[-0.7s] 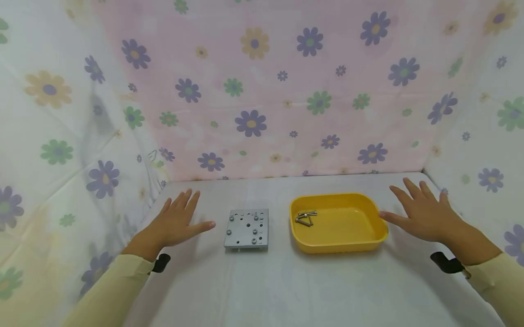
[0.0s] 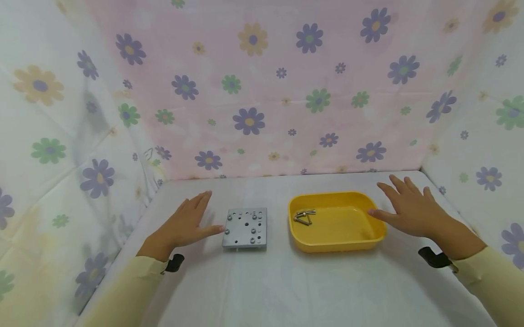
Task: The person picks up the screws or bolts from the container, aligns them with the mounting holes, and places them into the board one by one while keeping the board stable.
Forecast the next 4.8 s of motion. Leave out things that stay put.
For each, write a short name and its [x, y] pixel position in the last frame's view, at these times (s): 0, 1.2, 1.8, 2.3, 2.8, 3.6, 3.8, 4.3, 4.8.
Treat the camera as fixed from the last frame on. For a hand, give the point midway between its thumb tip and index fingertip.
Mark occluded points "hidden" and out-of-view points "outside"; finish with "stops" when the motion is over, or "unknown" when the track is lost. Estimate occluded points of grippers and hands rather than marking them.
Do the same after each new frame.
left hand: [212, 209] [223, 215] [227, 226] stops
right hand: [368, 198] [351, 207] [341, 207] [334, 206] [325, 207] [317, 209] [312, 210] [303, 212] [297, 220]

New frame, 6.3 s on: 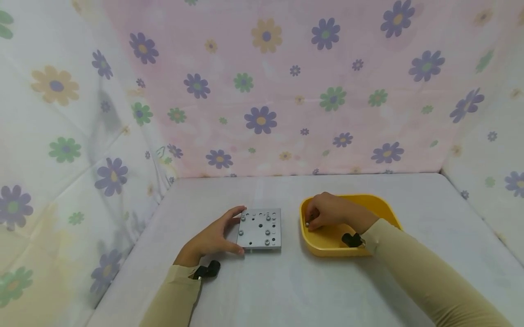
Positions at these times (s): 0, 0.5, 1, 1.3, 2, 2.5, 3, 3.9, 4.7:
silver bolt: [309, 225] [309, 223] [309, 222] [309, 221] [314, 212] [315, 208] [306, 208] [293, 211] [281, 208]
right hand: [301, 227] [302, 227] [302, 224] [304, 221] [309, 210] [309, 206] [300, 205] [289, 209] [275, 206]

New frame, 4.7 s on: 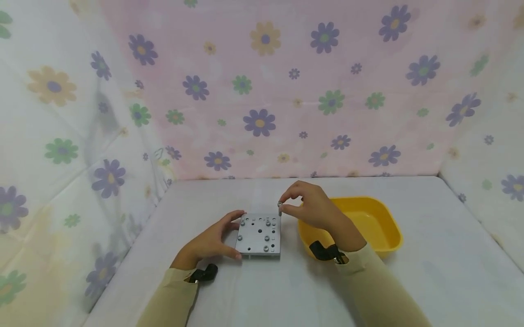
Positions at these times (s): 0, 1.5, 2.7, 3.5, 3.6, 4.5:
silver bolt: [280, 210] [260, 226] stops
right hand: [274, 208] [255, 224] [254, 228] stops

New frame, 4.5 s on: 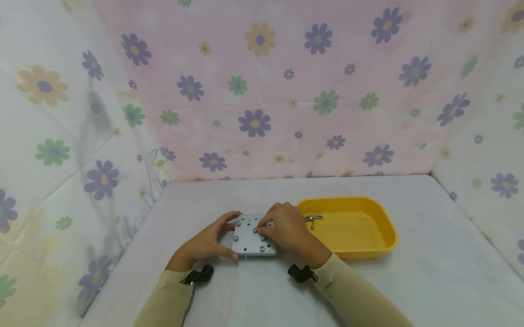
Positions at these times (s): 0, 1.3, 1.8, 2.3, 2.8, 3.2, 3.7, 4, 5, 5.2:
right hand: [252, 229] [255, 220] [262, 221] [272, 223] [286, 223] [297, 224] [314, 218] stops

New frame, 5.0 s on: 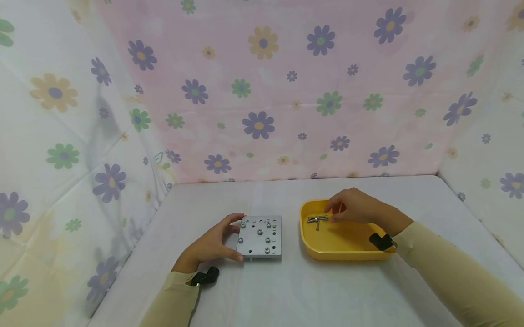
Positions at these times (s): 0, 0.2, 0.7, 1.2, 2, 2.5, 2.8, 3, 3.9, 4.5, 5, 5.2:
right hand: [322, 217] [321, 217] [317, 219] [314, 222] [311, 222] [309, 224] [309, 223] [309, 223] [301, 224] [301, 226] [303, 222] [304, 218]

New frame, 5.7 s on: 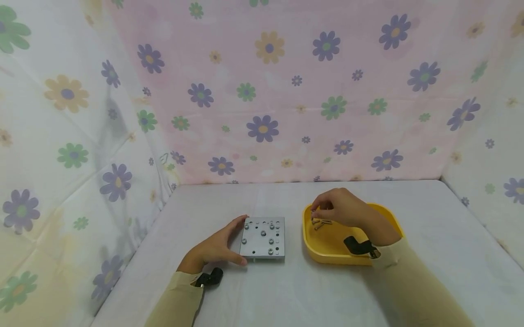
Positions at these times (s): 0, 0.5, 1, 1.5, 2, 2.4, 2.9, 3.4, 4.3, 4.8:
silver bolt: [312, 218] [305, 214] [297, 222] [290, 235] [282, 244] [278, 248] stops
right hand: [307, 215] [299, 212] [290, 222] [283, 233] [275, 241] [271, 245] stops

